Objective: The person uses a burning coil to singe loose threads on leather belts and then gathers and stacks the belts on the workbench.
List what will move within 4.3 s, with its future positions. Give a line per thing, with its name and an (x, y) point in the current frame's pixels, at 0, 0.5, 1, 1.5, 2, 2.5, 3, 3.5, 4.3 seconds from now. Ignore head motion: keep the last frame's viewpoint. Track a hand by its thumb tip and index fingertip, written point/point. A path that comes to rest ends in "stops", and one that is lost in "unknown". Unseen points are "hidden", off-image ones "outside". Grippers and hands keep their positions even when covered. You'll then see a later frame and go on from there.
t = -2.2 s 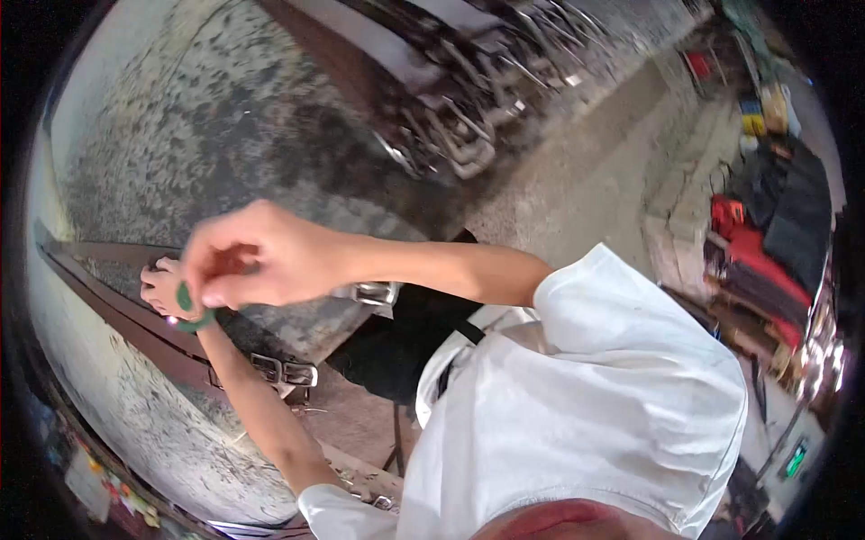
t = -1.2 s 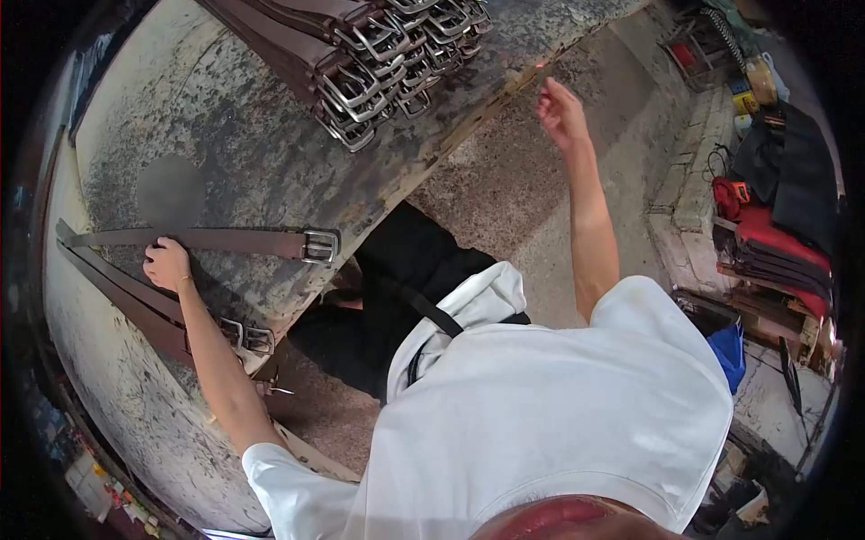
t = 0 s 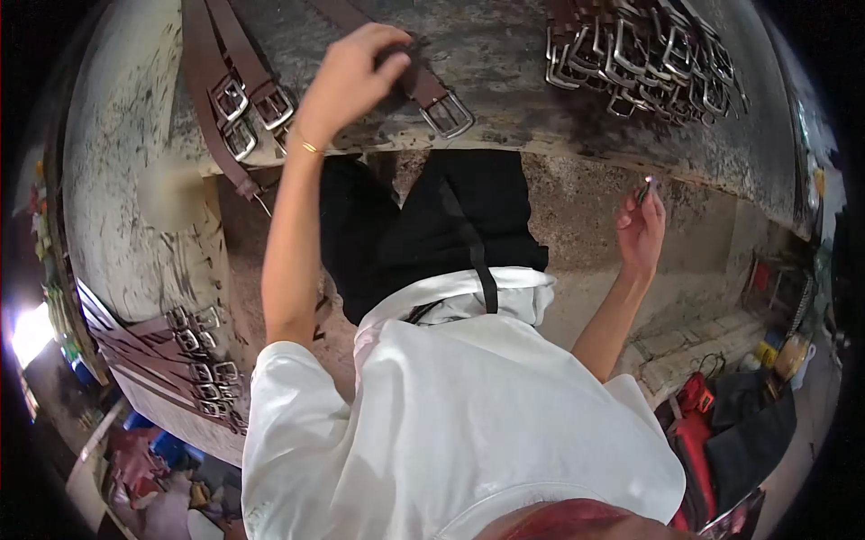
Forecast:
green burning incense coil: (643, 192) (560, 67) (435, 51) (434, 68) (434, 69) (453, 46) (432, 94) (429, 103) (486, 68)
brown leather belt with silver buckle: (354, 22) (363, 31) (385, 57) (392, 64) (389, 65) (386, 60) (395, 66) (395, 68) (377, 47)
left hand: (402, 54)/(404, 36) (436, 70)/(431, 64) (419, 104)/(423, 88) (424, 117)/(428, 93) (426, 115)/(428, 92) (397, 113)/(392, 89) (404, 125)/(399, 111) (407, 124)/(402, 111) (397, 99)/(405, 80)
right hand: (651, 191)/(641, 186) (571, 74)/(557, 81) (450, 48)/(446, 39) (447, 65)/(442, 55) (449, 64)/(444, 55) (464, 43)/(461, 30) (443, 95)/(441, 82) (441, 101)/(437, 87) (499, 67)/(499, 53)

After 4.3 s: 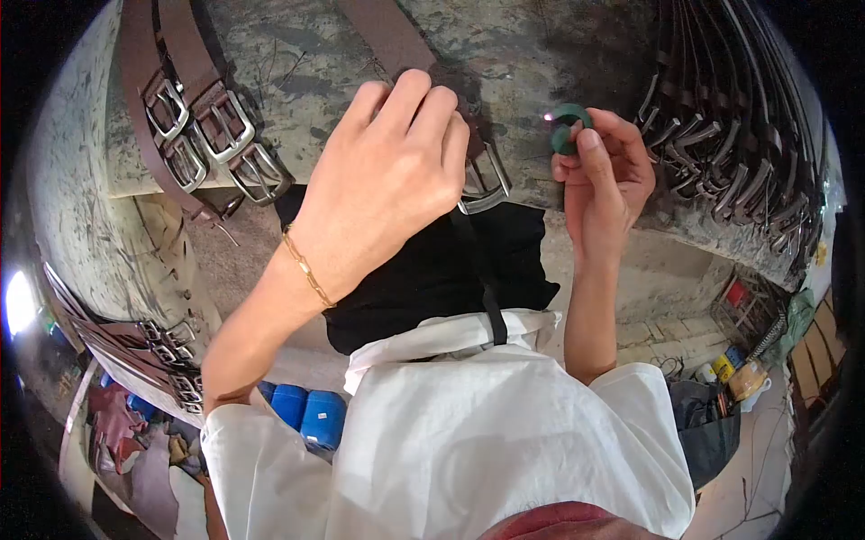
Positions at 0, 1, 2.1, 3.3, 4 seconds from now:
green burning incense coil: (568, 127) (441, 94) (474, 78) (489, 88) (558, 124)
brown leather belt with silver buckle: (399, 47) (421, 72) (428, 74) (425, 71) (409, 64)
left hand: (422, 151)/(440, 119) (456, 191)/(462, 133) (460, 191)/(465, 142) (460, 189)/(463, 161) (446, 141)/(459, 120)
right hand: (588, 135)/(594, 111) (467, 81)/(450, 63) (495, 72)/(483, 52) (514, 83)/(508, 59) (578, 132)/(580, 110)

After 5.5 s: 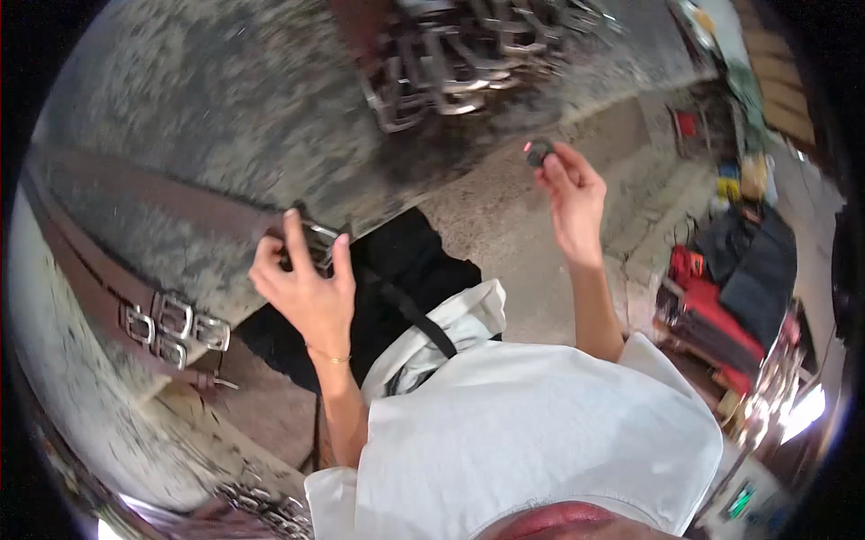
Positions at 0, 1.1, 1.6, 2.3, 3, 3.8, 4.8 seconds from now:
green burning incense coil: (539, 151) (543, 235) (357, 487) (347, 509) (367, 504) (297, 354) (406, 227)
brown leather belt with silver buckle: (189, 205) (139, 230) (115, 229) (119, 234) (124, 228) (93, 251) (156, 285)
left hand: (339, 238)/(292, 215) (326, 265)/(282, 254) (323, 280)/(276, 260) (319, 286)/(272, 264) (321, 277)/(273, 261) (267, 323)/(276, 315) (224, 264)/(253, 241)
right hand: (548, 161)/(546, 148) (544, 241)/(518, 220) (363, 465)/(321, 507) (372, 520)/(319, 497) (387, 501)/(350, 502) (322, 359)/(306, 354) (424, 245)/(434, 222)

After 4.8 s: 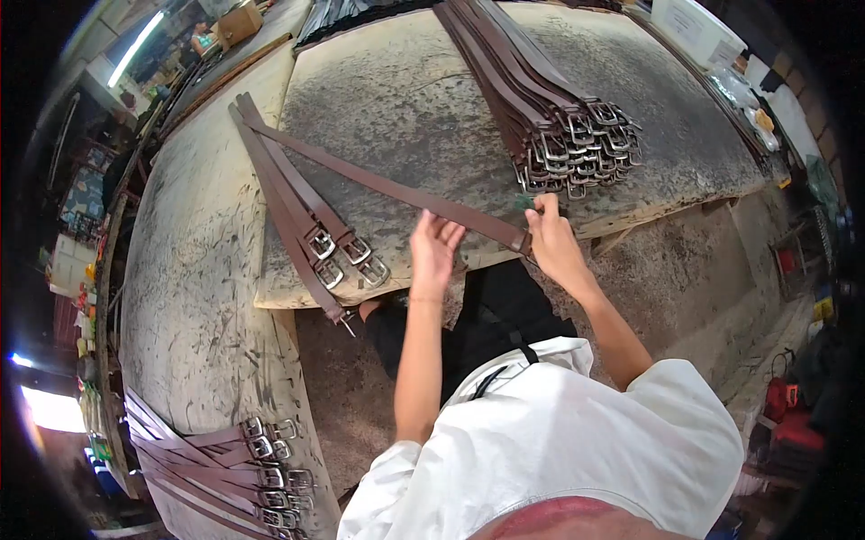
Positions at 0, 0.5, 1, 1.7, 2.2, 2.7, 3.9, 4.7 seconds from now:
green burning incense coil: (526, 202) (693, 283) (697, 252) (649, 170) (645, 154) (606, 135) (572, 114) (637, 106)
brown leather belt with silver buckle: (392, 188) (500, 198) (531, 93) (505, 115) (526, 97) (518, 97) (511, 71) (505, 84)
left hand: (426, 209)/(444, 210) (310, 102)/(322, 100) outside (490, 42)/(470, 39) (482, 75)/(482, 78) (489, 52)/(479, 46) (553, 138)/(534, 118) (512, 107)/(506, 106)
right hand: (533, 211)/(539, 207) (693, 282)/(694, 283) (697, 249)/(697, 256) (652, 168)/(654, 176) (648, 152)/(647, 159) (610, 139)/(612, 143) (576, 122)/(581, 123) (636, 105)/(625, 105)

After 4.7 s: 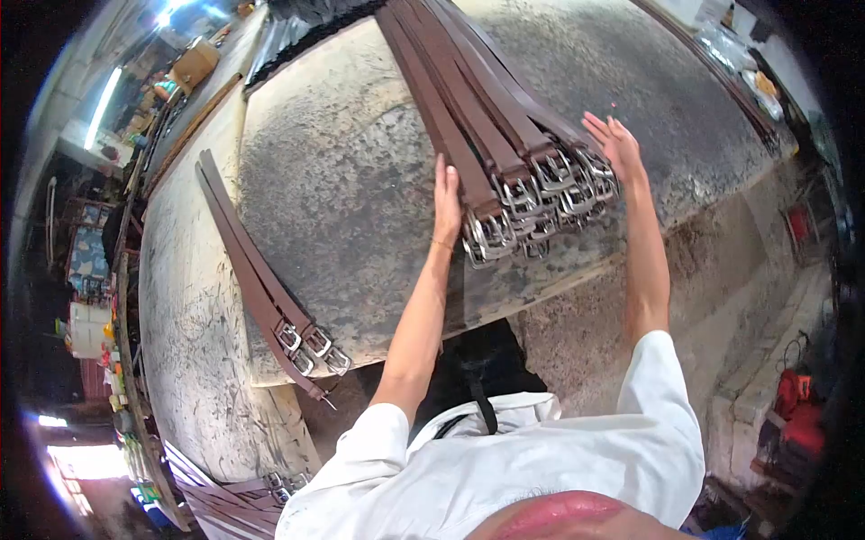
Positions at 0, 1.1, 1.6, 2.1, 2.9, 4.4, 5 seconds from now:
green burning incense coil: (612, 116) (655, 168) (658, 239) (707, 248) (232, 307) (380, 281) (385, 281)
brown leather belt with silver buckle: (257, 261) (257, 261) (257, 261) (257, 261) (257, 261) (257, 261) (283, 301)
left hand: (443, 167)/(444, 154) (432, 168)/(432, 150) (425, 263)/(413, 250) (422, 278)/(415, 268) (414, 312)/(408, 292) (310, 354)/(309, 361) (305, 340)/(306, 347)
right hand: (611, 115)/(598, 115) (654, 177)/(648, 173) (671, 246)/(671, 239) (697, 256)/(698, 235) (240, 310)/(237, 297) (385, 282)/(380, 282) (392, 282)/(385, 279)

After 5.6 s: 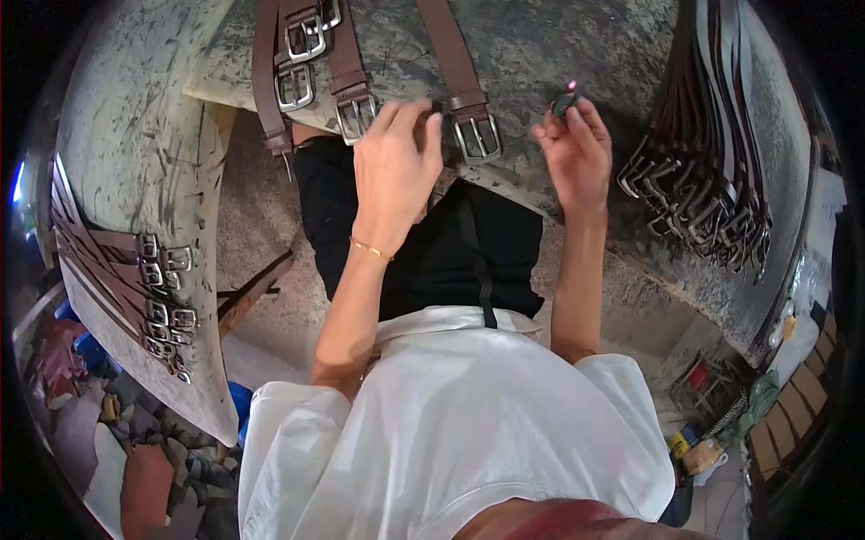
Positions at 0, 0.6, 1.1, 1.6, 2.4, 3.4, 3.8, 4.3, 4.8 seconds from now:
green burning incense coil: (565, 104) (482, 59) (459, 81) (457, 78) (484, 61) (522, 72) (543, 118) (526, 124) (562, 132)
left hand: (445, 115)/(426, 111) (439, 95)/(431, 92) (447, 111)/(441, 103) (447, 109)/(440, 101) (458, 123)/(456, 101) (469, 132)/(455, 102) (463, 121)/(482, 101) (464, 128)/(470, 108) (463, 131)/(481, 112)
right hand: (576, 111)/(569, 99) (498, 57)/(492, 45) (478, 71)/(470, 62) (475, 66)/(464, 60) (497, 57)/(489, 49) (534, 70)/(529, 60) (557, 119)/(555, 107) (537, 129)/(541, 120) (578, 138)/(578, 128)

